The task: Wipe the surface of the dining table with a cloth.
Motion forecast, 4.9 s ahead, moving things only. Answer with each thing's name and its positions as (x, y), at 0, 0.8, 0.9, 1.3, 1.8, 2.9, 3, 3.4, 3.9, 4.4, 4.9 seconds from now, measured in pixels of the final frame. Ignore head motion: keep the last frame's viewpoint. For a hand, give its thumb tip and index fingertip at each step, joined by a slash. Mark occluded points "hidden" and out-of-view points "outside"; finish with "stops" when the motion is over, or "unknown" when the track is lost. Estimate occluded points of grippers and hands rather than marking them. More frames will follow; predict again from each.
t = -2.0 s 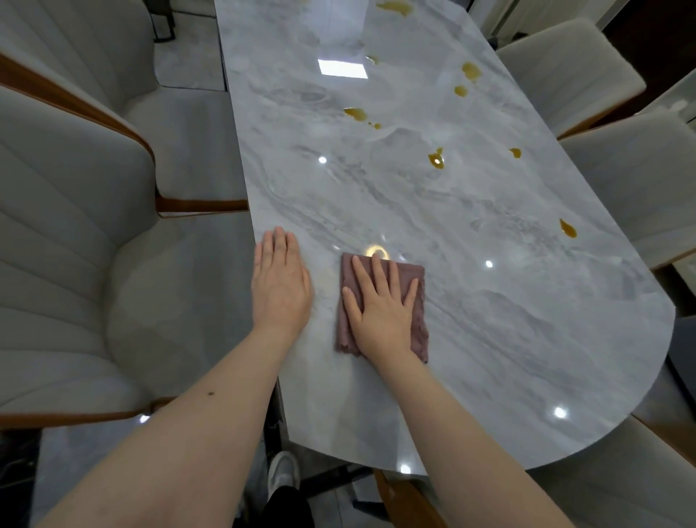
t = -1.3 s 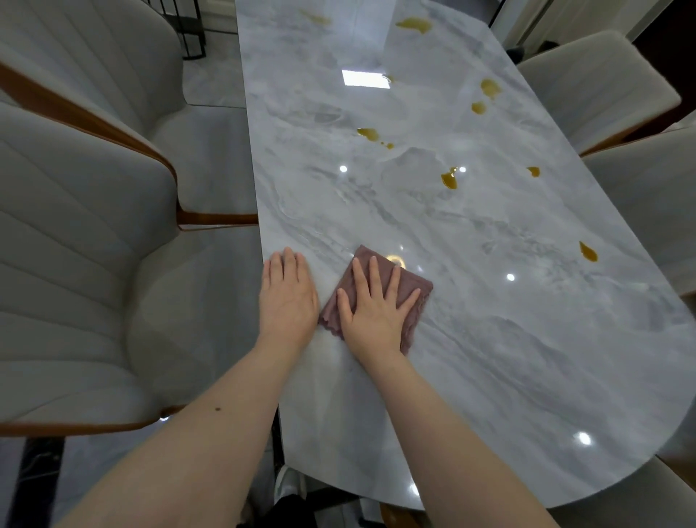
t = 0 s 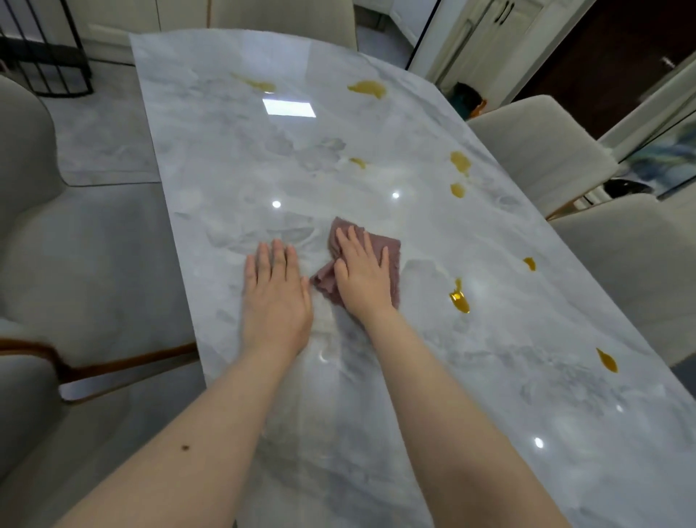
mauve cleaning cloth: (361, 265) (385, 282) (384, 284) (490, 365) (466, 324) (456, 340) (480, 378) (490, 341) (582, 452) (609, 422) (616, 377)
left hand: (302, 274)/(286, 240) (331, 289)/(286, 241) (331, 290)/(289, 244) (373, 302)/(355, 269) (420, 319)/(401, 291) (414, 315)/(403, 284) (411, 314)/(403, 284) (408, 317)/(401, 284) (491, 356)/(493, 333) (557, 362)/(526, 335) (558, 353)/(533, 325)
right hand: (339, 257)/(340, 229) (358, 273)/(365, 245) (353, 273)/(363, 245) (457, 351)/(471, 320) (439, 320)/(437, 285) (426, 337)/(422, 302) (453, 377)/(443, 337) (463, 327)/(473, 301) (555, 438)/(551, 394) (583, 407)/(585, 374) (591, 354)/(602, 337)

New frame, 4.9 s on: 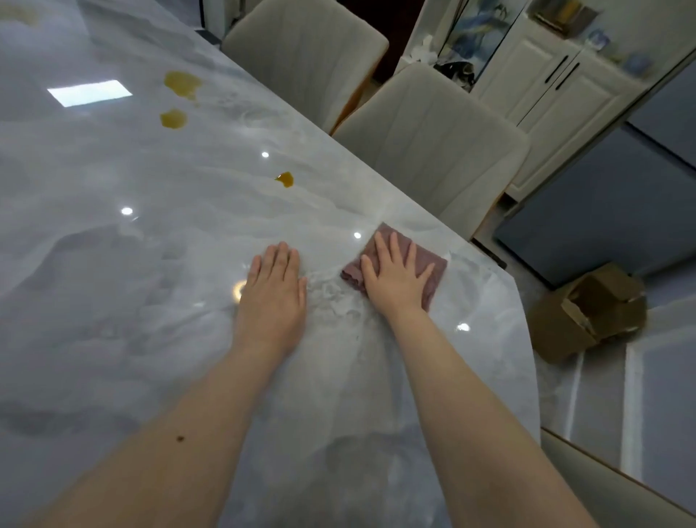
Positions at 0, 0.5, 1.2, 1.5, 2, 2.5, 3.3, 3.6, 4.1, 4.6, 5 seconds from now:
mauve cleaning cloth: (396, 269) (397, 264) (362, 297) (428, 339) (405, 395) (337, 395) outside outside hidden hidden hidden
left hand: (302, 276)/(288, 252) (300, 276)/(288, 251) (298, 273)/(286, 253) (295, 293)/(294, 268) (262, 360)/(258, 331) (256, 360)/(259, 332) outside outside unknown
right hand: (364, 256)/(377, 232) (365, 254)/(376, 229) (330, 294)/(337, 260) (395, 332)/(399, 296) (371, 402)/(366, 350) (304, 395)/(298, 352) outside outside unknown

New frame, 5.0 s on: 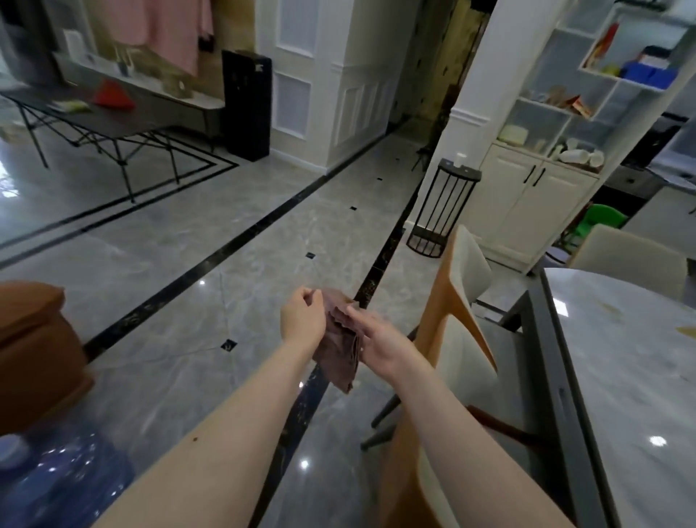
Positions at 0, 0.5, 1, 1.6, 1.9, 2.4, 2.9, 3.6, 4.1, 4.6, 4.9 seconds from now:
mauve cleaning cloth: (337, 337) (308, 255) (298, 206) (356, 179) (385, 171) (427, 167) (476, 183) (555, 221) (581, 248) (605, 287) (601, 302)
left hand: (314, 288)/(319, 299) (282, 223)/(285, 232) (282, 185)/(283, 193) (343, 167)/(343, 175) (374, 162)/(374, 168) (423, 157)/(422, 163) (473, 172)/(471, 176) (562, 210)/(561, 215) (593, 243)/(601, 250) (612, 280)/(625, 289) (608, 292)/(624, 300)
right hand: (344, 311)/(337, 310) (311, 244)/(315, 237) (306, 193)/(303, 193) (369, 166)/(364, 168) (397, 160)/(393, 160) (439, 159)/(437, 162) (491, 178)/(490, 183) (573, 221)/(572, 224) (594, 245)/(595, 254) (617, 287)/(624, 301) (614, 300)/(619, 315)

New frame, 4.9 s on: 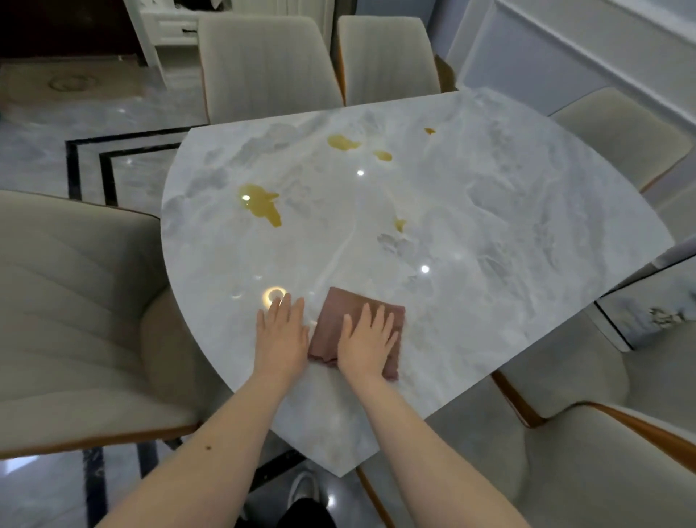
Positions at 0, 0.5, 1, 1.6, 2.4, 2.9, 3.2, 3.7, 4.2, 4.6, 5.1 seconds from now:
mauve cleaning cloth: (358, 332) (339, 314) (340, 304) (345, 325) (320, 304) (284, 222) (283, 228) (257, 225) (240, 203) (250, 175) (265, 219)
left hand: (302, 326)/(298, 299) (284, 297)/(279, 278) (279, 296)/(277, 278) (277, 296)/(276, 275) (243, 261)/(240, 245) (203, 206)/(190, 190) (200, 204)/(188, 188) (195, 202)/(187, 189) (188, 198)/(180, 184) (171, 214)/(159, 198) (167, 219)/(159, 205)
right hand: (350, 314)/(372, 302) (305, 301)/(332, 281) (308, 294)/(334, 272) (313, 319)/(335, 289) (286, 299)/(310, 269) (253, 213)/(279, 194) (254, 230)/(269, 203) (226, 232)/(235, 204) (210, 205)/(220, 180) (219, 171)/(234, 153) (236, 222)/(245, 196)

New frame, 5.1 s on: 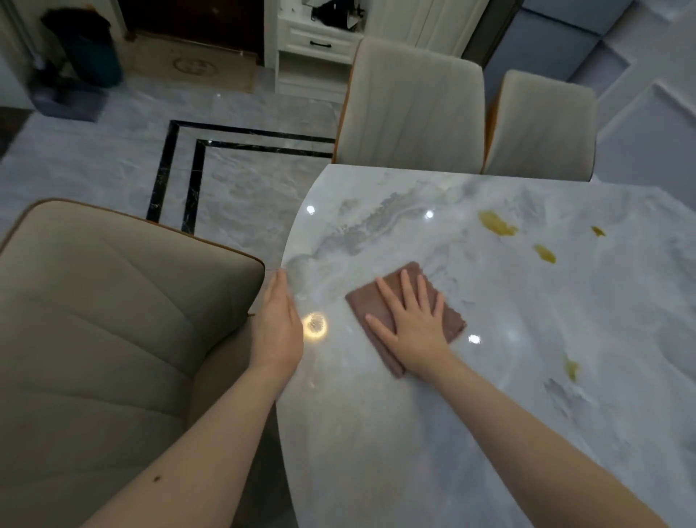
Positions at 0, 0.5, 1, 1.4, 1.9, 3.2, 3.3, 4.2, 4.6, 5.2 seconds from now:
mauve cleaning cloth: (405, 318) (395, 388) (393, 353) (402, 262) (349, 311) outside outside hidden outside outside
left hand: (288, 290)/(281, 265) (283, 335)/(274, 299) (271, 314)/(273, 300) (284, 282)/(278, 253) (288, 279)/(283, 257) outside outside unknown
right hand: (369, 315)/(381, 276) (355, 395)/(364, 340) (359, 358)/(365, 310) (369, 242)/(400, 229) (309, 308)/(322, 273) outside outside unknown

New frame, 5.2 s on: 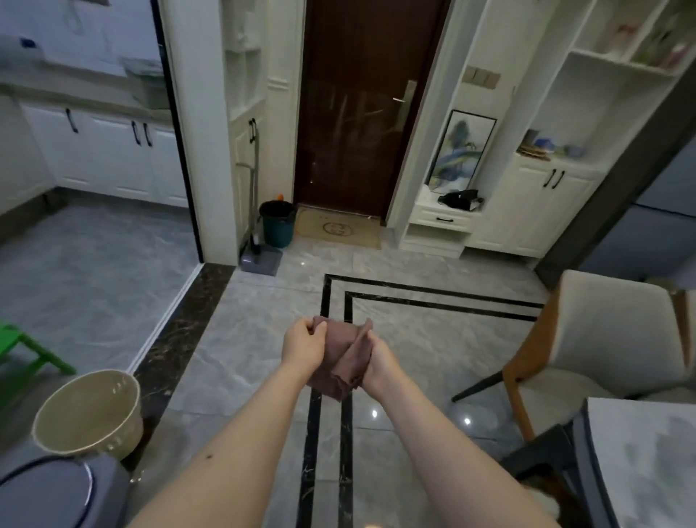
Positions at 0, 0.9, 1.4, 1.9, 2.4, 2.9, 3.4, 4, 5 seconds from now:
mauve cleaning cloth: (339, 357) (500, 298) (602, 327) (689, 390) outside outside outside outside outside
left hand: (320, 320)/(319, 324) (510, 274)/(505, 278) (615, 303)/(608, 308) outside/(695, 375) outside outside outside outside outside
right hand: (364, 324)/(346, 341) (509, 302)/(505, 301) (622, 338)/(614, 329) outside outside outside outside outside outside

